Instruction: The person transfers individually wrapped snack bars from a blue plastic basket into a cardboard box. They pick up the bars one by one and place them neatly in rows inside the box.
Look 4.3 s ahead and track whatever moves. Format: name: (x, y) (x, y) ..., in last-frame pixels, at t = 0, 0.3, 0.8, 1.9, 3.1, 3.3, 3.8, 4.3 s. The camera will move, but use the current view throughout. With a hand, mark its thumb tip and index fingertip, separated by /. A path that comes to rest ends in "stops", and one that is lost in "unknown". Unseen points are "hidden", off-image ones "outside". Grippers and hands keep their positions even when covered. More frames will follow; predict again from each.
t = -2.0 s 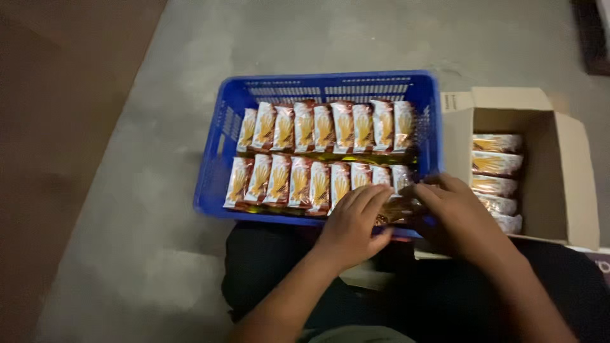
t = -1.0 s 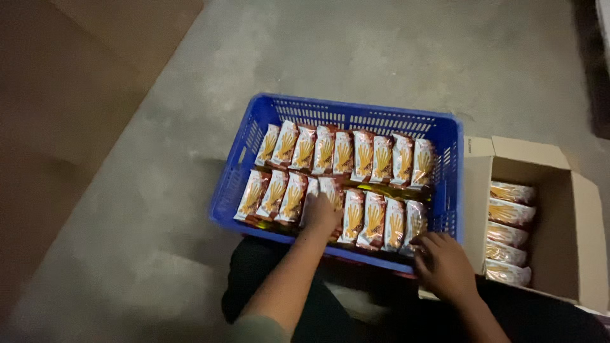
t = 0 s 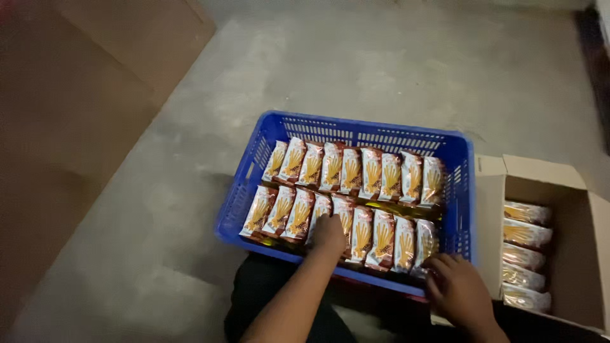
left hand: (334, 243)/(336, 228) (342, 245)/(338, 230) (341, 258)/(345, 229) (342, 249)/(342, 226) (372, 252)/(375, 251) (371, 260)/(376, 257) (368, 253)/(363, 259) (361, 249)/(358, 256)
right hand: (427, 281)/(425, 273) (428, 281)/(434, 279) (428, 282)/(425, 269) (426, 281)/(425, 274) (423, 283)/(423, 274) (442, 283)/(436, 274) (547, 244)/(552, 223) (521, 254)/(522, 225)

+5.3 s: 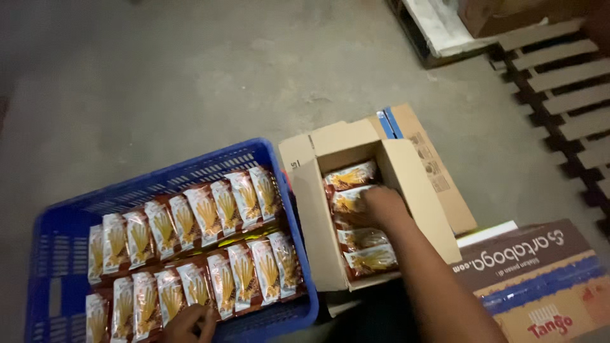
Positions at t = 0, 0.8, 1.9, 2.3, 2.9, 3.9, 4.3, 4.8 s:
white and brown snack bar: (355, 200) (278, 283) (176, 291) (198, 275) (211, 281) (213, 287) stops
left hand: (214, 313)/(218, 327) (211, 338)/(209, 338) (200, 299)/(189, 308) (220, 283)/(210, 291) (220, 309)/(222, 299) (223, 325)/(211, 276) outside/(212, 290) (205, 328)/(181, 285)
right hand: (360, 214)/(370, 208) (322, 299)/(305, 278) (301, 299)/(285, 284) (288, 314)/(277, 303) (282, 320)/(274, 309) (298, 303)/(288, 286) (301, 301)/(291, 288) (295, 310)/(285, 293)

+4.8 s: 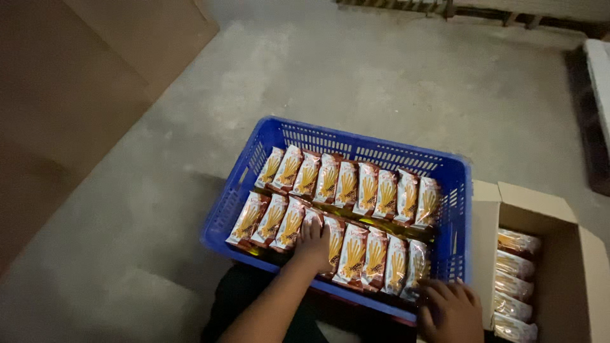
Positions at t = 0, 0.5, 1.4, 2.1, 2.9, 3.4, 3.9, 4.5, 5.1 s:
left hand: (332, 273)/(327, 228) (325, 271)/(330, 227) (364, 274)/(362, 274) (366, 272)/(362, 279) (367, 273)/(365, 280) (372, 275)/(368, 278) (370, 272)/(367, 280) (369, 270)/(368, 275) (359, 269)/(358, 274)
right hand: (423, 312)/(418, 292) (421, 310)/(415, 295) (417, 308)/(413, 291) (525, 291)/(514, 280) (553, 304)/(542, 290) (554, 306)/(545, 292) (556, 307)/(541, 294) (569, 290)/(556, 277) (508, 260)/(514, 240)

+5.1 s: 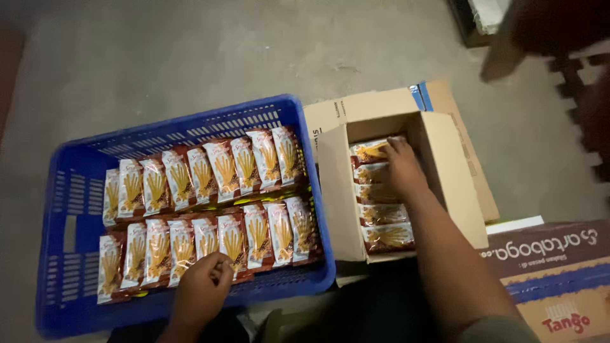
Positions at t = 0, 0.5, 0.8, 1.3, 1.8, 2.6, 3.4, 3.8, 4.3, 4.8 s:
white and brown snack bar: (374, 150) (373, 154) (374, 154) (386, 157) (296, 262) (214, 268) (257, 234) (251, 240) (260, 238) (257, 240)
left hand: (227, 271)/(229, 276) (229, 270)/(232, 275) (228, 269)/(231, 273) (225, 272)/(229, 273) (247, 296)/(246, 278) (228, 299)/(221, 287) (271, 256)/(261, 252) (252, 259)/(248, 248) (262, 273)/(260, 229) (265, 272)/(258, 237)
right hand: (382, 172)/(381, 150) (395, 162)/(388, 152) (393, 162)/(390, 156) (408, 182)/(413, 162) (338, 274)/(320, 250) (300, 291)/(292, 278) (314, 282)/(306, 258) stops

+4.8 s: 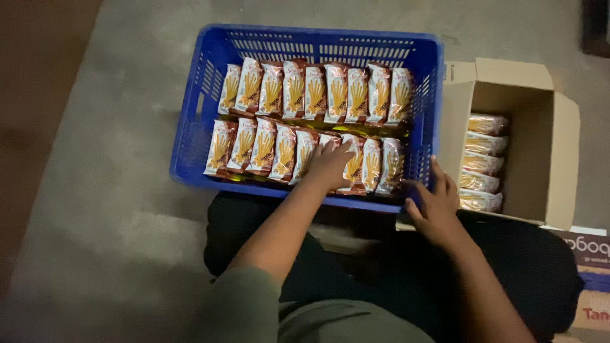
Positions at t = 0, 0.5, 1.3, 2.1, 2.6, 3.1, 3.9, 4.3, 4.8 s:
white and brown snack bar: (481, 164) (481, 164) (481, 164) (473, 160) (486, 159) (453, 169) (374, 158) stops
left hand: (352, 190)/(352, 160) (364, 195)/(362, 195) (366, 186)/(361, 193) (366, 187)/(362, 193) (366, 185)/(360, 191) (364, 191)/(361, 190) (364, 194)/(356, 185) (384, 173)/(370, 170) (373, 187)/(363, 180)
right hand: (407, 203)/(405, 186) (408, 210)/(408, 191) (465, 192)/(460, 189) (474, 194)/(478, 171) (496, 181)/(501, 169) (466, 207)/(476, 175) (413, 196)/(417, 169) (410, 205)/(424, 170) (409, 206)/(421, 168)

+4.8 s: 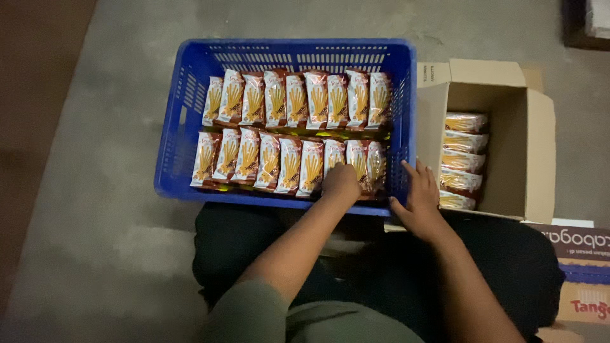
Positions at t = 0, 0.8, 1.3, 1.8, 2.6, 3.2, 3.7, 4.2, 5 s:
white and brown snack bar: (460, 181) (460, 181) (460, 181) (460, 181) (460, 181) (458, 169) (489, 172) (395, 213) (349, 164)
left hand: (358, 188)/(349, 182) (355, 194)/(365, 162) (355, 188)/(354, 180) (357, 189)/(352, 191) (351, 183)/(350, 188) (352, 179)/(350, 187) (351, 185)/(344, 195) (371, 218)/(375, 201) (355, 186)/(346, 181)
right hand: (393, 205)/(403, 168) (392, 204)/(404, 167) (390, 202)/(402, 164) (399, 197)/(404, 160) (453, 187)/(453, 173) (459, 184)/(456, 173) (486, 203)/(503, 189) (415, 233)/(410, 207) (406, 199)/(416, 176)

